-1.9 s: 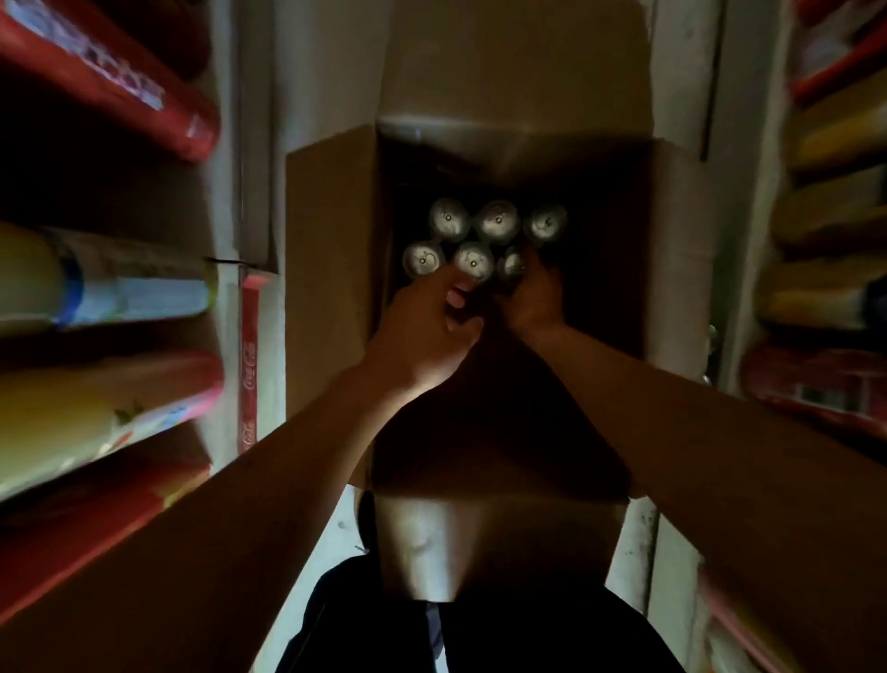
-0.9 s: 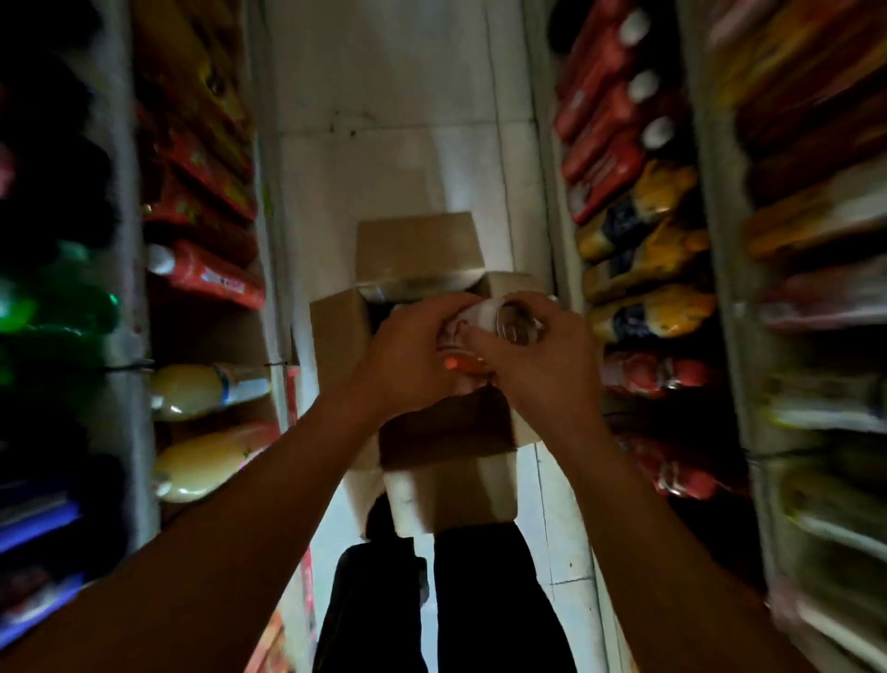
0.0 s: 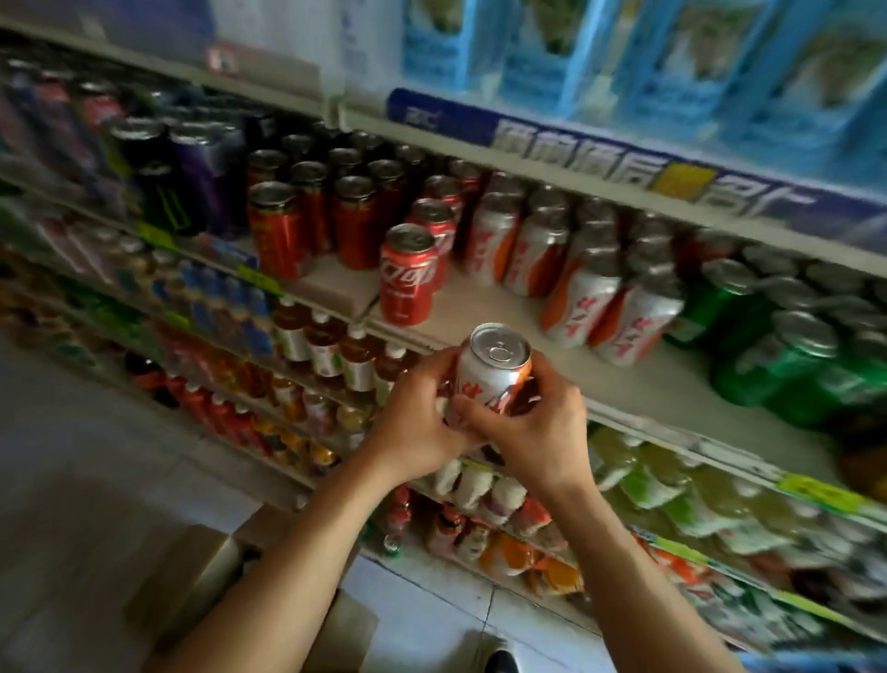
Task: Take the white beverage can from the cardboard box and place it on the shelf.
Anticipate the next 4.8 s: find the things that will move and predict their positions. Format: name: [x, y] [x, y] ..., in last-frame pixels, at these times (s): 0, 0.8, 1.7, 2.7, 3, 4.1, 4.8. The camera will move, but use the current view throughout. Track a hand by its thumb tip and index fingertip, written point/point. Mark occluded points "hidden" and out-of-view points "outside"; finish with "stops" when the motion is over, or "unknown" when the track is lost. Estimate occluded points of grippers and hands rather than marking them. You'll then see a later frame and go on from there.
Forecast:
white and orange beverage can: [489, 375] [538, 298] [538, 279] [545, 273] stops
white and orange beverage can: [238, 609] [238, 609] [238, 609] [238, 609] [238, 609] [244, 615] [219, 537]
left hand: [496, 423]/[487, 361] [558, 329]/[537, 277] [538, 314]/[520, 266] [414, 422]/[411, 412] [265, 639]/[249, 645] [239, 632]/[233, 633] [248, 557]/[220, 533]
right hand: [457, 405]/[490, 367] [528, 324]/[544, 311] [540, 337]/[547, 316] [428, 395]/[424, 388] [293, 546]/[287, 548] [236, 630]/[233, 610] [214, 536]/[216, 522]

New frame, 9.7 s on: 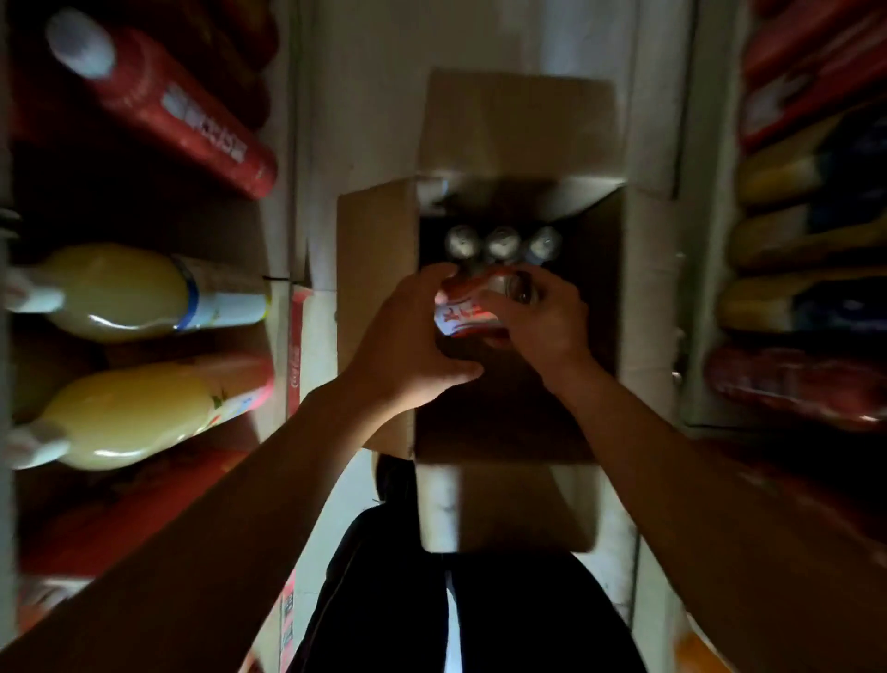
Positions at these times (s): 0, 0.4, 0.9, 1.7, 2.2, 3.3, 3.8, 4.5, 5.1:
white and orange beverage can: [462, 244] [462, 244] [462, 244] [462, 244] [462, 244] [462, 244] [462, 244] [462, 244] [481, 251]

